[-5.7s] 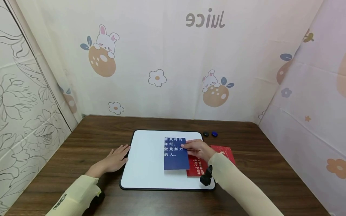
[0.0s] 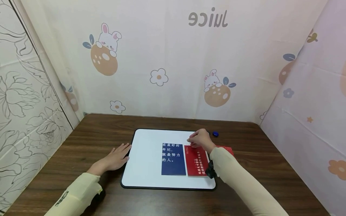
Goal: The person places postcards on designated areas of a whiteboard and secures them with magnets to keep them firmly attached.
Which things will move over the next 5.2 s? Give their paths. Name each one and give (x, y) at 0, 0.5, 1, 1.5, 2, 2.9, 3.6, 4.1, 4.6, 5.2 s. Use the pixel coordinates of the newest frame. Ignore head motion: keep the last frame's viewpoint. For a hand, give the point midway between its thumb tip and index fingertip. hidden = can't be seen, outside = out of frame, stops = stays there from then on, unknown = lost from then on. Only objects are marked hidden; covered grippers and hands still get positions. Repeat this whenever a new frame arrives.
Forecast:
right hand: (194, 140) (202, 135) (211, 130) (221, 128) (226, 129) stops

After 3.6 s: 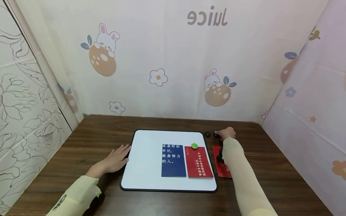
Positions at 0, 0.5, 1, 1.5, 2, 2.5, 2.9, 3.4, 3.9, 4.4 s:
round blue magnet: (216, 134) (218, 135) (218, 135) (217, 133) (215, 134) (211, 134) (209, 134) (205, 135) (200, 134) (196, 135)
right hand: (226, 133) (227, 133) (228, 132) (227, 131) (225, 131) (219, 132) (217, 132) (212, 132) (207, 132) (204, 133)

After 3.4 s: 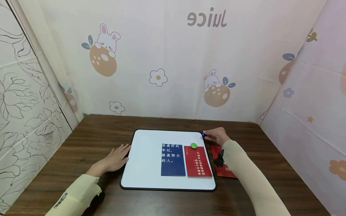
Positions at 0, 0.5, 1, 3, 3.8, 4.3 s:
round blue magnet: (204, 134) (199, 134) (196, 135) (177, 139) (174, 142) (172, 143)
right hand: (211, 132) (206, 132) (203, 133) (184, 137) (180, 139) (178, 141)

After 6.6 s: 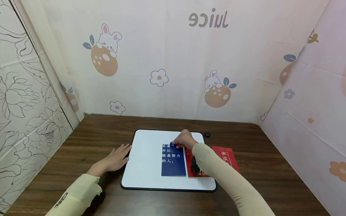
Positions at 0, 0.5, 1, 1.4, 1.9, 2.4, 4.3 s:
right hand: (178, 143) (178, 142) (180, 141) (184, 139) (192, 138) (198, 138) (219, 141)

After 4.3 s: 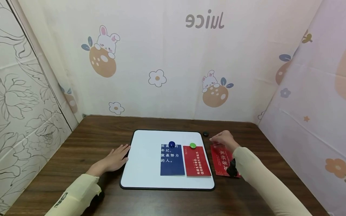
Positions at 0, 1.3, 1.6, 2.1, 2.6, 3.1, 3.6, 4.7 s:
right hand: (217, 140) (231, 145) (233, 147) (236, 149) (236, 151) (235, 152) stops

